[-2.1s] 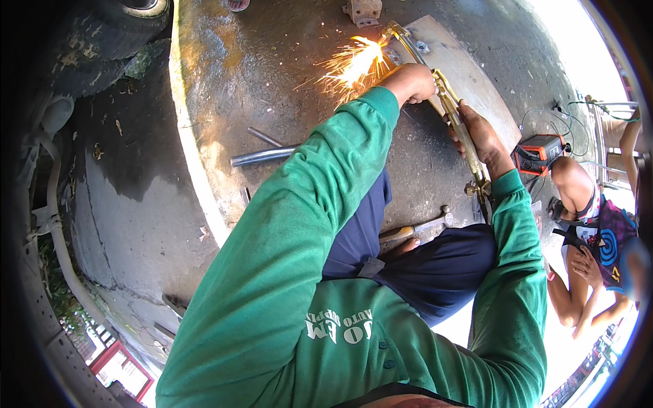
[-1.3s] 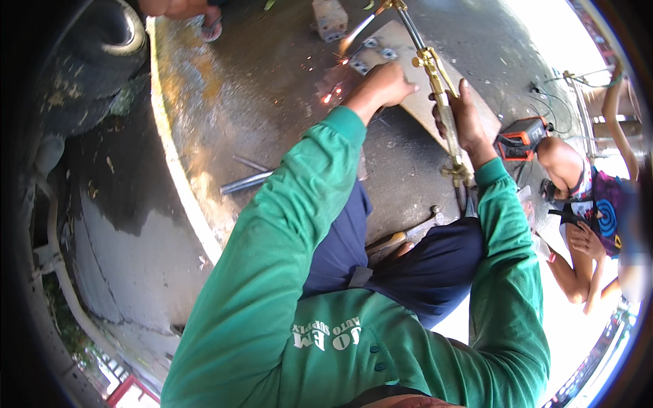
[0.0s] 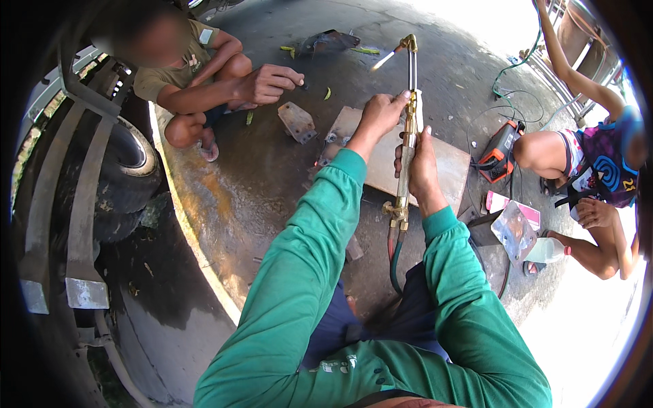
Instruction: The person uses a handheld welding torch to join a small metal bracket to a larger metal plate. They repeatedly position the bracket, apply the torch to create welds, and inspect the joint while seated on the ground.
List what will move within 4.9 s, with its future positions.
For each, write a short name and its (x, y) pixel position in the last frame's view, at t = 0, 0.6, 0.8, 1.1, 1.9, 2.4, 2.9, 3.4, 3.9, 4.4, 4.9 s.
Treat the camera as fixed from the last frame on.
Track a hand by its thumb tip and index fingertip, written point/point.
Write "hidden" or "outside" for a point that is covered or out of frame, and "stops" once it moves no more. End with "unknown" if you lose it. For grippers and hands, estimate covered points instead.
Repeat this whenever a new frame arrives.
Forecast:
left hand: (406, 92)/(398, 115) (413, 87)/(401, 110) (416, 88)/(403, 110) (411, 86)/(398, 109) (398, 89)/(387, 107) (400, 86)/(387, 109) (405, 87)/(391, 106) stops

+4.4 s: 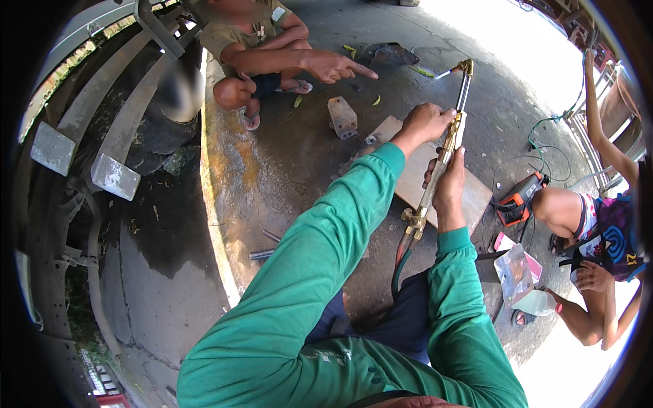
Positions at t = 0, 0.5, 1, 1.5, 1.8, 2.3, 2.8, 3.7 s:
brass gas torch: (450, 143) (450, 144) (451, 144) (451, 144) (452, 144) (453, 145) (451, 146) (460, 161)
left hand: (455, 112)/(438, 122) (457, 114)/(438, 124) (456, 115)/(441, 126) (457, 116)/(441, 124) (457, 116)/(441, 123) (459, 118)/(443, 124) (457, 118)/(440, 124) (467, 122)/(456, 128)
right hand: (462, 149)/(437, 153) (463, 149)/(438, 153) (463, 149)/(438, 153) (464, 149)/(439, 153) (465, 150)/(439, 152) (465, 150)/(441, 154) (463, 147)/(440, 152) (476, 153)/(452, 160)

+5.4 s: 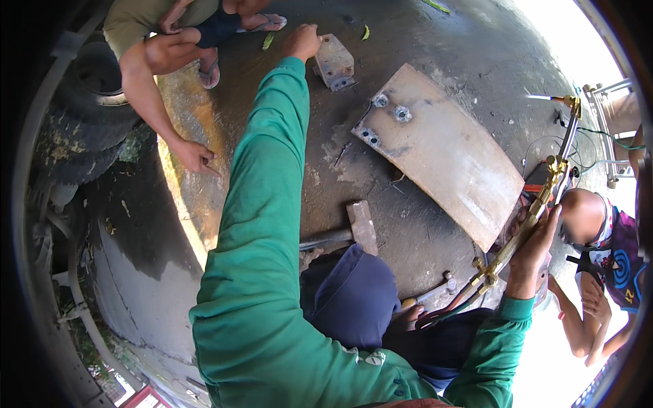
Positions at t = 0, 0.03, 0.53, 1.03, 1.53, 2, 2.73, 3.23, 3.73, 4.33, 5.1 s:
brass gas torch: (542, 200) (542, 199) (539, 191) (541, 195) (538, 190) (541, 185) (534, 182) stops
small rusty metal bracket with holes: (335, 62) (335, 62) (335, 59) (327, 65) (359, 89) (379, 107) (391, 100) stops
left hand: (321, 34)/(318, 30) (322, 36)/(320, 32) (320, 38)/(320, 34) (317, 41)/(318, 36) (345, 53)/(352, 47) (384, 73)/(392, 68) (394, 64)/(403, 61) (392, 69)/(399, 67) stops
right hand: (560, 206)/(535, 198) (560, 207)/(535, 200) (557, 201)/(531, 198) (558, 203)/(532, 196) (555, 195)/(528, 182) (554, 195)/(528, 182) (548, 189)/(521, 180) stops

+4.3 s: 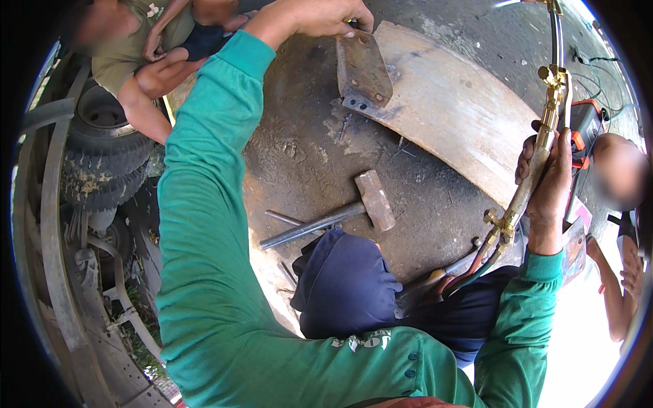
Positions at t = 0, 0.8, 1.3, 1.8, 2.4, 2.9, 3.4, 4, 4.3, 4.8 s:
brass gas torch: (548, 124) (545, 124) (531, 134) (525, 179) (503, 146) (498, 144) (496, 147) (509, 147) (512, 129) (499, 107)
left hand: (352, 36)/(360, 30) (354, 36)/(362, 30) (340, 36)/(351, 20) (377, 47)/(337, 29) (381, 66)/(338, 35) (385, 65)/(345, 36) (375, 194)/(368, 190) (461, 176)/(447, 156) (500, 155)/(484, 163) (469, 102)/(458, 115)
right hand: (567, 130)/(533, 123) (564, 129)/(531, 122) (518, 146)/(513, 150) (498, 194)/(503, 195) (480, 171)/(486, 169) (474, 165)/(480, 169) (473, 162)/(479, 166) (514, 168)/(493, 165) (542, 180)/(508, 177) (542, 163)/(506, 162)

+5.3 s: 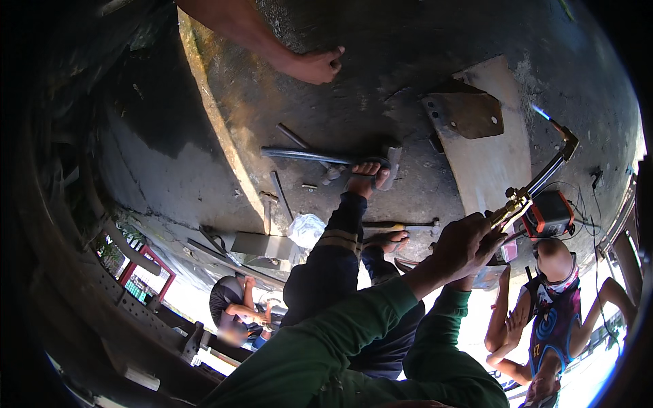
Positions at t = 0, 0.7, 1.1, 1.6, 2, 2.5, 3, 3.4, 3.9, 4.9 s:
brass gas torch: (508, 213) (510, 213) (505, 212) (509, 191) (513, 194) (519, 204) (505, 202) (497, 208) (473, 181) (473, 178)
small rusty metal bracket with holes: (466, 114) (466, 114) (466, 114) (469, 110) (457, 101) (439, 43) (451, 33) stops
left hand: (500, 240)/(487, 233) (488, 231)/(489, 226) (493, 179)/(475, 129) (484, 124)/(464, 66) (486, 97)/(465, 60) (462, 28)/(440, 1) (482, 102)/(467, 89) (498, 220)/(483, 187) (478, 181)/(469, 155) (453, 158)/(454, 147)
right hand: (501, 241)/(488, 220) (506, 239)/(496, 216) (505, 240)/(489, 207) (510, 215)/(492, 186) (517, 212)/(499, 185) (519, 222)/(503, 195) (509, 219)/(489, 197) (504, 216)/(487, 201) (484, 194)/(463, 183) (485, 182)/(464, 176)

